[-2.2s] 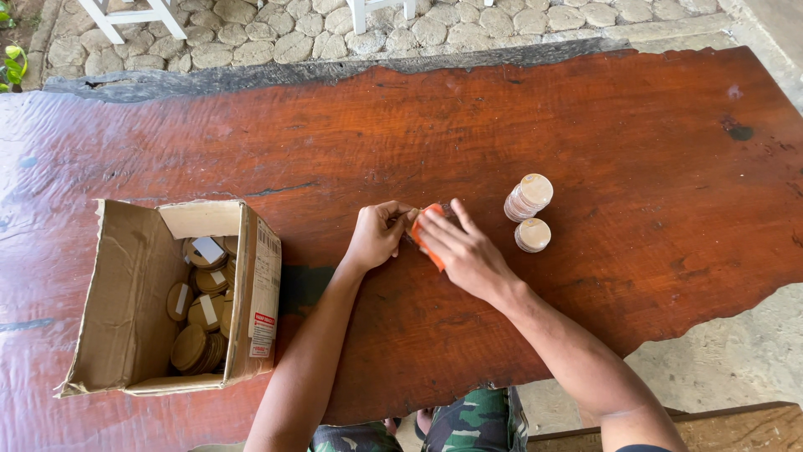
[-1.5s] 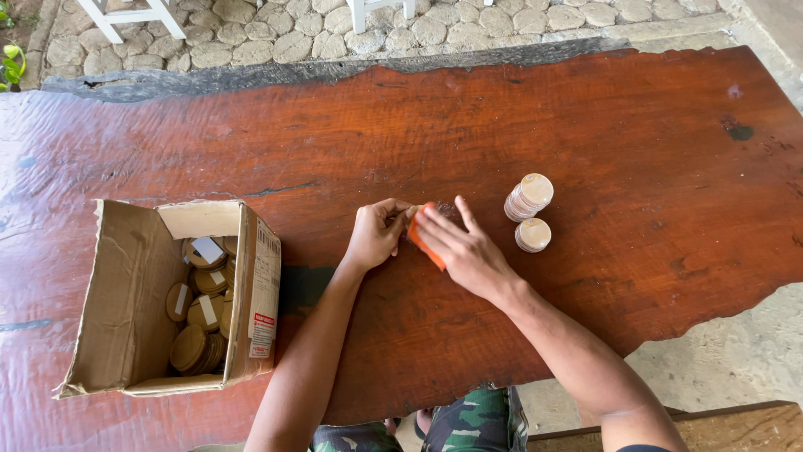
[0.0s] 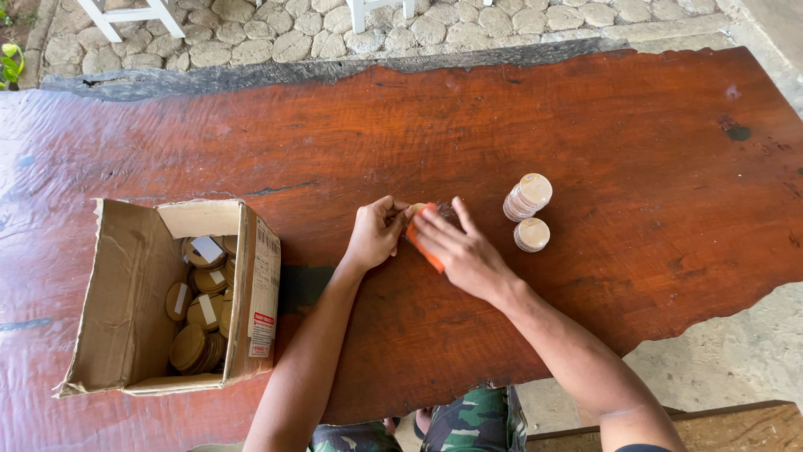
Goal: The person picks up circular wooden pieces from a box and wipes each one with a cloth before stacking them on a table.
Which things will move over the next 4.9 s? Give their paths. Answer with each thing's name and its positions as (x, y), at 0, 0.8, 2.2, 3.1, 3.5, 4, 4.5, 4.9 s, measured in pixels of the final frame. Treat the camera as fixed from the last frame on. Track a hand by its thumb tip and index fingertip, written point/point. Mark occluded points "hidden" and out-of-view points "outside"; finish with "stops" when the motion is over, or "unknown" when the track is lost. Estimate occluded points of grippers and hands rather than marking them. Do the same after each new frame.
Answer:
orange cloth: (422, 239) (417, 253) (416, 252) (422, 238) (415, 256) (424, 241) (418, 252) (421, 249)
right hand: (442, 246)/(418, 236) (429, 254)/(408, 247) (428, 258)/(407, 247) (444, 247)/(416, 235) (433, 257)/(407, 254) (445, 247)/(418, 236) (434, 254)/(410, 249) (437, 249)/(413, 242)

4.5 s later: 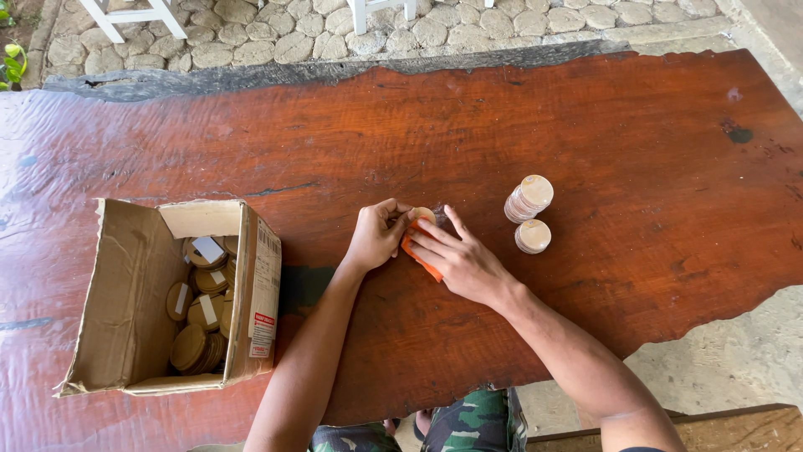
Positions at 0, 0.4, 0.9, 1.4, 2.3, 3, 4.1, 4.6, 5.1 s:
orange cloth: (419, 252) (423, 249) (434, 235) (425, 250) (452, 220) (445, 243) stops
round wooden disc: (422, 218) (420, 216) (419, 218) (418, 215) (412, 200) (429, 225) (550, 243) (536, 234) (531, 238)
left hand: (412, 213)/(415, 217) (411, 213)/(415, 217) (410, 211)/(413, 215) (409, 208)/(413, 211) (398, 199)/(401, 201) (419, 219)/(417, 222) (407, 201)/(407, 208) stops
right hand: (436, 254)/(411, 249) (439, 249)/(415, 242) (443, 245)/(420, 227) (438, 253)/(417, 242) (463, 234)/(445, 212) (423, 252)/(438, 204) (525, 252)/(559, 232) (513, 242)/(546, 225) (491, 257)/(524, 232)

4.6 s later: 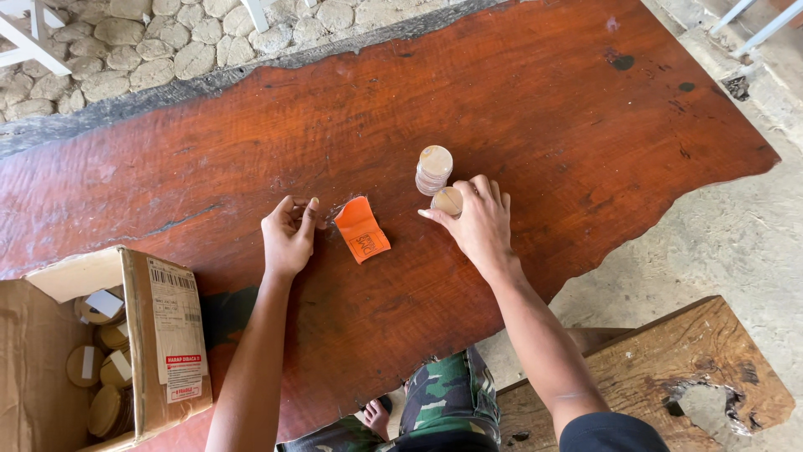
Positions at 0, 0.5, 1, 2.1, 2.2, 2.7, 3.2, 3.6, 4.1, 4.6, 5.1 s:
orange cloth: (361, 230) (361, 230) (349, 226) (337, 214) (336, 216) (329, 220) (323, 222) (328, 220) (333, 216) (344, 203) (349, 200)
round wooden disc: hidden hidden hidden hidden hidden hidden hidden hidden (107, 324) (330, 250) (321, 216)
left hand: (313, 200)/(316, 206) (313, 201)/(316, 207) (313, 201)/(315, 204) outside/(267, 408) (146, 431)/(153, 402) (154, 332)/(154, 335) (182, 331)/(192, 332) (140, 350)/(138, 358) (90, 315)/(103, 271) (322, 252)/(317, 249) (312, 214)/(310, 211)
right hand: (426, 215)/(456, 191) (405, 236)/(431, 204) (357, 246)/(346, 221) (336, 215)/(330, 207) (336, 216)/(330, 210) (324, 219)/(321, 212) (320, 220)/(310, 214) (321, 219)/(320, 212) (328, 215)/(323, 208) (341, 204)/(338, 197) (349, 201)/(334, 191)

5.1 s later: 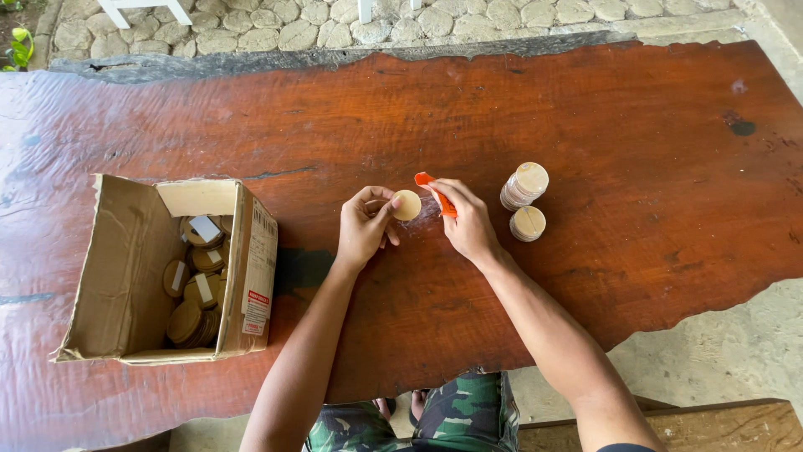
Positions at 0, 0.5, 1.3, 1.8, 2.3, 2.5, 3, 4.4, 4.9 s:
orange cloth: (439, 196) (429, 204) (429, 199) (417, 209) (411, 219) (417, 212) (411, 219) (415, 213) (402, 234)
right hand: (437, 196)/(427, 183) (420, 206)/(414, 194) (431, 205)/(413, 190) (433, 217)/(405, 204) (429, 225)/(401, 213) (437, 222)/(407, 204) (429, 230)/(399, 213) (436, 228)/(405, 204) (422, 239)/(392, 232)

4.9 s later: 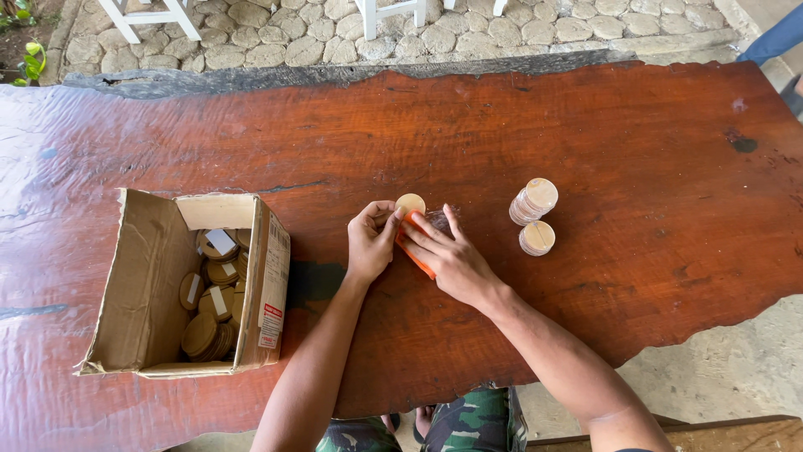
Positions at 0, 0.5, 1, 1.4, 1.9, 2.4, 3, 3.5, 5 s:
orange cloth: (413, 247) (425, 228) (423, 231) (420, 232) (412, 248) (420, 233) (413, 249) (415, 245) (419, 238)
right hand: (433, 253)/(403, 245) (446, 241)/(417, 219) (443, 244)/(415, 222) (442, 244)/(412, 224) (433, 252)/(403, 244) (442, 246)/(412, 226) (433, 253)/(405, 244) (433, 251)/(408, 241) (441, 246)/(410, 229)

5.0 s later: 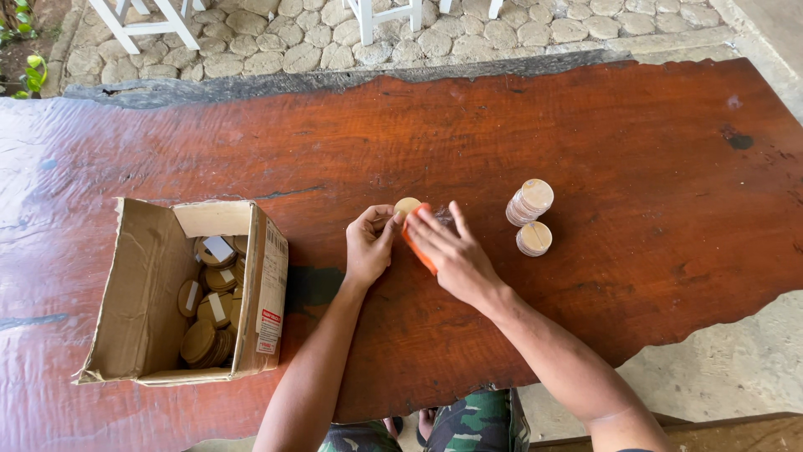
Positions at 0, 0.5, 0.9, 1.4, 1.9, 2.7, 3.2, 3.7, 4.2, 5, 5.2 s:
right hand: (439, 248)/(408, 231) (450, 243)/(419, 218) (447, 245)/(416, 223) (432, 256)/(402, 244) (445, 246)/(414, 225) (448, 245)/(418, 223) (432, 256)/(404, 250) (441, 248)/(413, 227) (440, 250)/(411, 234) (432, 257)/(403, 250) (448, 244)/(419, 222)

